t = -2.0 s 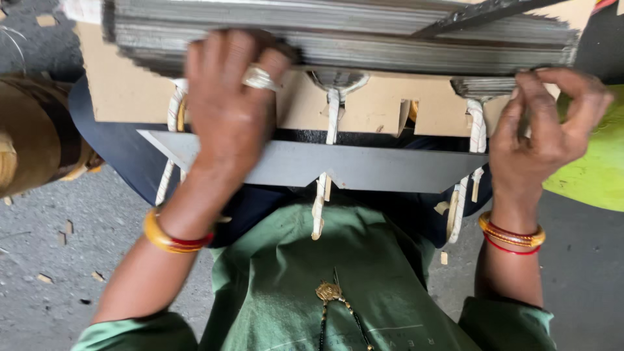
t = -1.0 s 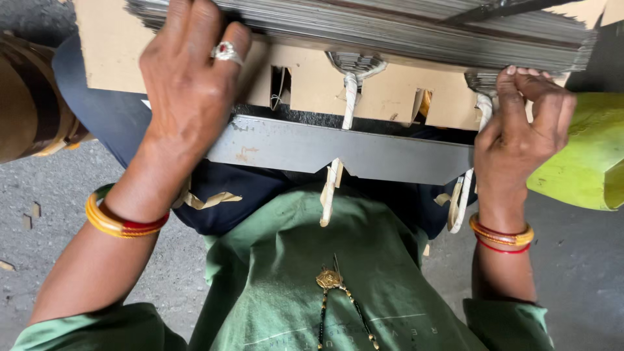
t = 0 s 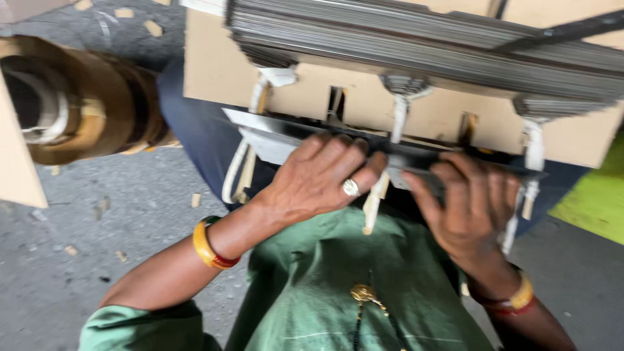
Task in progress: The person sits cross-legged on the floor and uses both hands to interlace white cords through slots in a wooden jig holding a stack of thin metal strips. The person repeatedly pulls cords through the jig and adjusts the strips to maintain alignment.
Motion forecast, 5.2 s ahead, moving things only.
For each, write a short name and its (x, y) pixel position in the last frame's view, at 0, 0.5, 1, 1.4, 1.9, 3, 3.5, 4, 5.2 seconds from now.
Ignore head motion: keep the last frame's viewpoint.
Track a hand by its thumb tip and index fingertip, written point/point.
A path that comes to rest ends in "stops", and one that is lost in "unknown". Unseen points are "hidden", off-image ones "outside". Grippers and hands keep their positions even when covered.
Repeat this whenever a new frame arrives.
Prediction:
notched grey metal strip: (392, 152) (358, 102) (366, 63) (389, 67) (396, 69) (396, 71) hidden hidden hidden
rust-speckled notched metal strip: hidden (383, 161) (383, 161) (383, 161) (383, 161) (383, 161) (382, 157) (387, 155) (433, 88)
left hand: (356, 166)/(375, 147) (214, 71)/(216, 57) (198, 39)/(200, 31) (226, 44)/(225, 39) (288, 65)/(296, 55) (295, 65)/(300, 60) (362, 187)/(369, 124) (359, 183)/(366, 128) (402, 87)/(435, 67)
right hand: (409, 180)/(444, 170) (467, 150)/(475, 147) (442, 103)/(453, 95) (470, 98)/(488, 92) (459, 89)/(482, 98) (506, 104)/(503, 110) (384, 191)/(411, 137) (394, 182)/(418, 137) outside/(622, 131)

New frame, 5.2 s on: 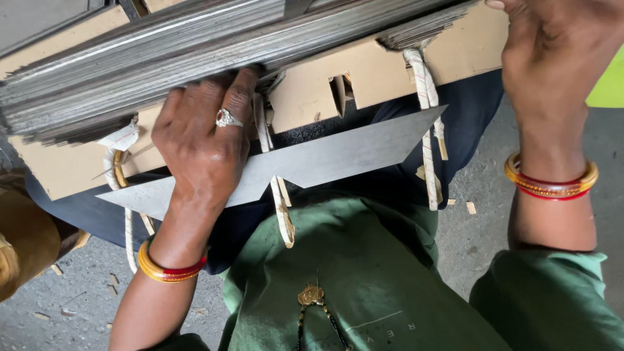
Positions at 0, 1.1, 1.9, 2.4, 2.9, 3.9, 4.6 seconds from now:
rust-speckled notched metal strip: (283, 70) (246, 71) (244, 72) hidden hidden hidden hidden
notched grey metal strip: (276, 166) (276, 166) (276, 166) (277, 165) (186, 124) (158, 108) (164, 100)
left hand: (239, 93)/(250, 61) (112, 126)/(107, 116) (137, 130)/(122, 115) (254, 184)/(246, 163) (30, 154)/(12, 154) outside (20, 154)/outside
right hand: (521, 12)/(515, 12) (471, 43)/(442, 21) (444, 59)/(422, 38) (312, 174)/(319, 134) (323, 118)/(327, 107) (295, 99)/(283, 86) (284, 93)/(274, 78)

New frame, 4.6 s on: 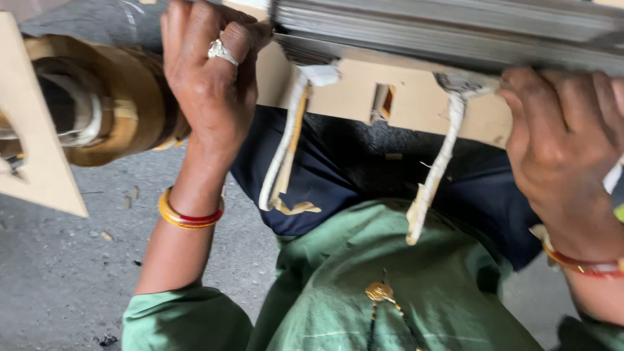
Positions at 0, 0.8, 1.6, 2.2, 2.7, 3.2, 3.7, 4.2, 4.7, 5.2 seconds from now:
notched grey metal strip: (429, 60) (456, 67) (460, 68) (466, 66) hidden hidden hidden hidden hidden hidden
bundle of notched metal strips: hidden hidden hidden hidden outside outside outside outside (437, 169) (443, 171)
left hand: (255, 44)/(254, 35) (279, 55)/(289, 47) (305, 59)/(314, 45) (310, 63)/(315, 47) outside outside outside outside (372, 189)/(397, 132) (429, 190)/(427, 147)
right hand: (519, 106)/(523, 89) (527, 94)/(546, 97) (553, 96)/(550, 103) (557, 91)/(558, 93) outside (503, 6)/outside (555, 3)/outside outside (532, 225)/(559, 164) (449, 190)/(478, 155)

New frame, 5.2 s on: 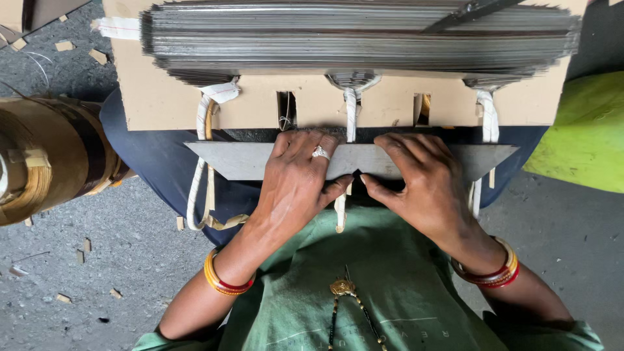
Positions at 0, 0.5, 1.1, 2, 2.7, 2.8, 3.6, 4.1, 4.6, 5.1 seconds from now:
notched grey metal strip: hidden hidden (360, 155) (372, 132) (392, 79) (392, 79) (377, 76) (357, 82) (356, 86) (360, 79)
left hand: (347, 180)/(334, 141) (346, 179)/(336, 138) (350, 173)/(348, 135) (347, 142)/(361, 120) (348, 87)/(372, 68) (356, 86)/(377, 68) (357, 82)/(367, 68) (345, 78)/(340, 65) (337, 86)/(337, 72) (319, 80)/(314, 70)
right hand: (367, 176)/(382, 140) (366, 173)/(381, 141) (374, 168)/(394, 140) (537, 121)/(528, 116) (573, 80)/(564, 78) (572, 80)/(566, 78) (563, 74)/(562, 79) (558, 99)/(550, 81) (564, 97)/(558, 86) (556, 89)/(550, 70)

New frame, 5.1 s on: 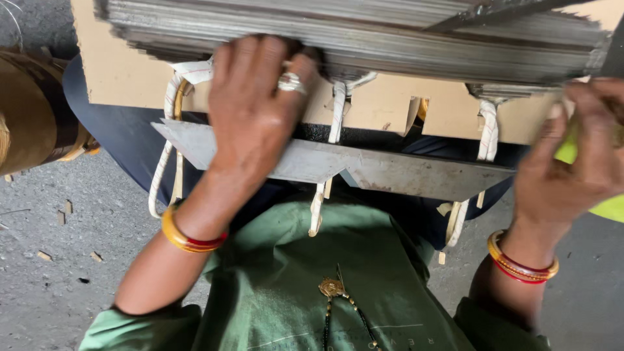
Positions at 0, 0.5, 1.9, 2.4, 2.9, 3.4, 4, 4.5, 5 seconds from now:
notched grey metal strip: (351, 74) (338, 65) (342, 63) (342, 69) (343, 66) hidden hidden hidden hidden
notched grey metal strip: hidden hidden hidden hidden hidden (345, 156) (331, 151) (279, 84) (282, 61)
left hand: (303, 70)/(298, 59) (207, 63)/(210, 61) (201, 68)/(207, 56) (201, 66)/(208, 48) (203, 66)/(203, 50) (331, 184)/(323, 134) (293, 170)/(299, 156) (130, 66)/(108, 57) (91, 53)/(78, 37)
right hand: (567, 112)/(564, 89) (502, 128)/(489, 94) (503, 132)/(475, 102) (495, 135)/(471, 103) (481, 122)/(467, 91) (358, 178)/(375, 145) (375, 166)/(394, 162) (390, 126)/(394, 113) (364, 84)/(378, 70)

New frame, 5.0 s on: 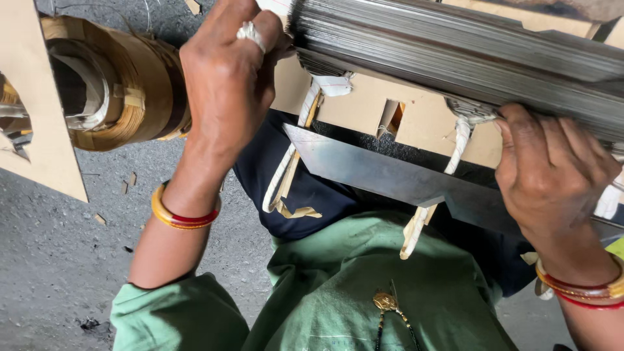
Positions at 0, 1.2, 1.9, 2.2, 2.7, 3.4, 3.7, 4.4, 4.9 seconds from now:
notched grey metal strip: (434, 92) (467, 99) (474, 102) (473, 103) (478, 100) hidden hidden hidden hidden
bluish notched metal strip: hidden hidden hidden hidden hidden (444, 187) (448, 186) (468, 159) (500, 118)
left hand: (262, 58)/(268, 45) (283, 60)/(297, 56) (351, 80)/(353, 68) (358, 85)/(356, 78) (354, 91)/(362, 86) (419, 209)/(430, 165) (420, 208)/(426, 166) (423, 157)/(449, 140) (461, 112)/(505, 96)
right hand: (497, 123)/(514, 112) (516, 117)/(543, 131) (561, 134)/(566, 145) (565, 141)/(562, 142) (563, 130)/(566, 136) (451, 212)/(480, 179) (452, 208)/(491, 180) outside outside

